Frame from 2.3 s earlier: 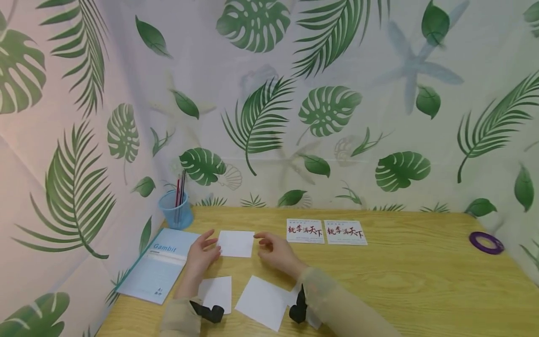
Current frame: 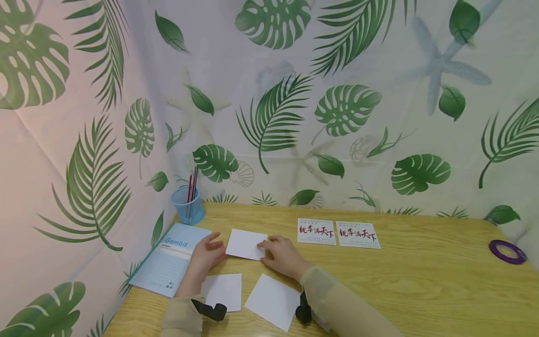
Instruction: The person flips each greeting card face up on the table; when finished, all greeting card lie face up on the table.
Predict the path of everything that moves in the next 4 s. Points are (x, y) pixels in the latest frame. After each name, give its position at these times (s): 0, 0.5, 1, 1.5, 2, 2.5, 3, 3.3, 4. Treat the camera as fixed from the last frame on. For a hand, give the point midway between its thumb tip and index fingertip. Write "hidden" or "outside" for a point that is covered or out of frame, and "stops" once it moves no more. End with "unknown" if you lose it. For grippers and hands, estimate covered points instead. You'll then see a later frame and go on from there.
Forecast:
sunflower greeting card: (246, 244) (247, 246) (246, 245) (248, 246) (249, 243) (251, 242) (252, 240) (254, 238) (260, 234)
left hand: (235, 235) (241, 239) (240, 241) (242, 240) (244, 237) (244, 235) (245, 232) (246, 232) (252, 229)
right hand: (268, 246) (269, 247) (272, 247) (276, 244) (278, 240) (278, 233) (280, 227) (281, 225) (289, 223)

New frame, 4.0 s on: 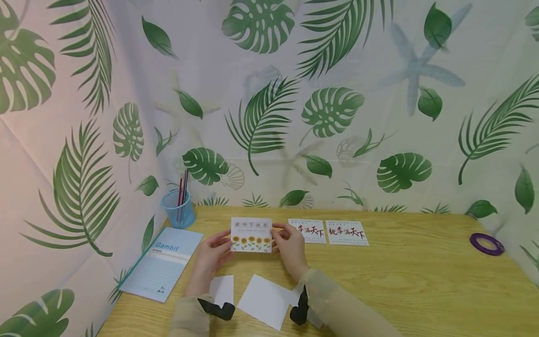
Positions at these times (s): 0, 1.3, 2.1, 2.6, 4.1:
sunflower greeting card: (251, 235) (259, 230) (264, 232) stops
left hand: (244, 230) (253, 229) (257, 231) (258, 229) (261, 227)
right hand: (279, 223) (286, 226) (289, 232) (290, 231) (293, 229)

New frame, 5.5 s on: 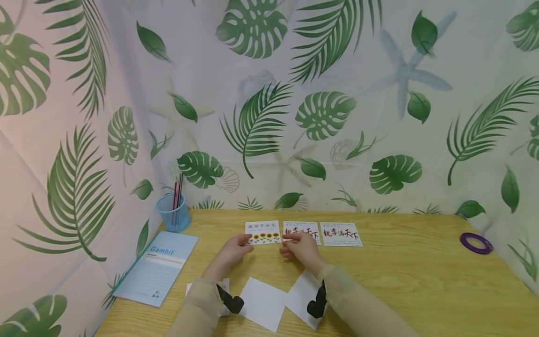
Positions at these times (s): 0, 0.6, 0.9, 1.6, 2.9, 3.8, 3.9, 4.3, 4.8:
left hand: (262, 234) (261, 234) (259, 232) (276, 243) (303, 277) (307, 291) stops
right hand: (292, 234) (298, 235) (303, 239) (317, 252) (334, 274) (330, 290) stops

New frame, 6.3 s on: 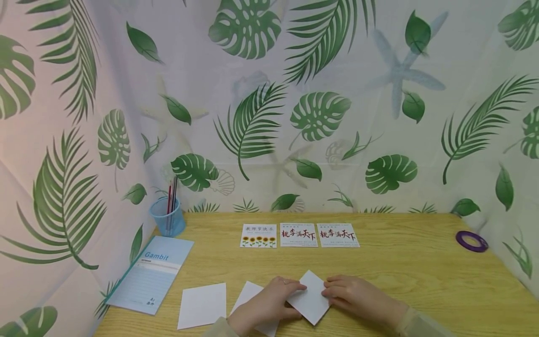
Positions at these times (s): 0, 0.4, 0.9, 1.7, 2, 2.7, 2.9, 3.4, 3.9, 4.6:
plum blossom greeting card: (310, 297) (311, 294) (313, 288) (316, 281) (316, 280) (317, 277) (316, 273) (314, 263) (323, 262) (331, 263)
left hand: (310, 290) (310, 289) (311, 284) (309, 274) (307, 271) (304, 257) (303, 254) (300, 249) (309, 250) (315, 256)
right hand: (328, 287) (330, 287) (335, 279) (339, 267) (340, 265) (341, 261) (342, 258) (340, 258) (345, 258) (353, 260)

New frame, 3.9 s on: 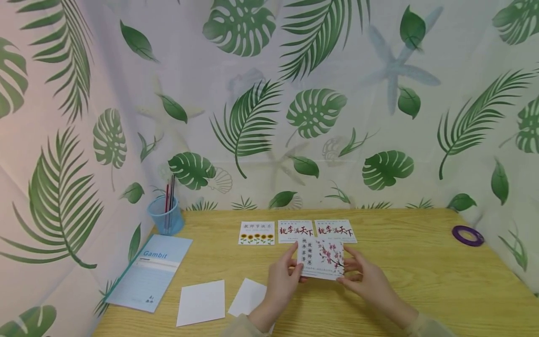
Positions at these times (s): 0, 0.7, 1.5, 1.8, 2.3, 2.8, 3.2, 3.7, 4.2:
plum blossom greeting card: (321, 258) (328, 260) (341, 264) (345, 265) stops
left hand: (306, 247) (313, 253) (323, 261) (326, 262) (329, 263) (331, 262) (332, 262) (333, 262) (329, 260)
right hand: (342, 254) (350, 256) (362, 260) (366, 260) (367, 260) (367, 258) stops

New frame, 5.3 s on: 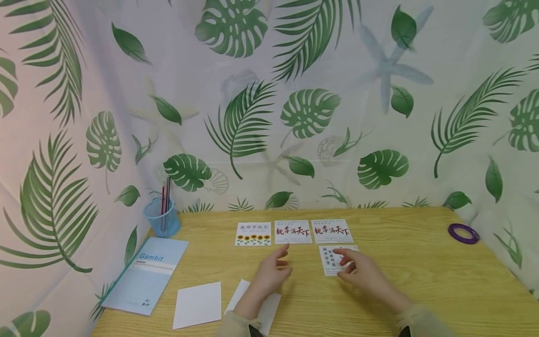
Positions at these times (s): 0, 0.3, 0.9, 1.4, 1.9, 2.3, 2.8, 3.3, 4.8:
left hand: (297, 249) (289, 250) (273, 255) (259, 263) (252, 269) (252, 273) (251, 280) (255, 291) (253, 276)
right hand: (337, 255) (325, 256) (307, 261) (295, 273) (286, 285) (281, 296) (277, 299) stops

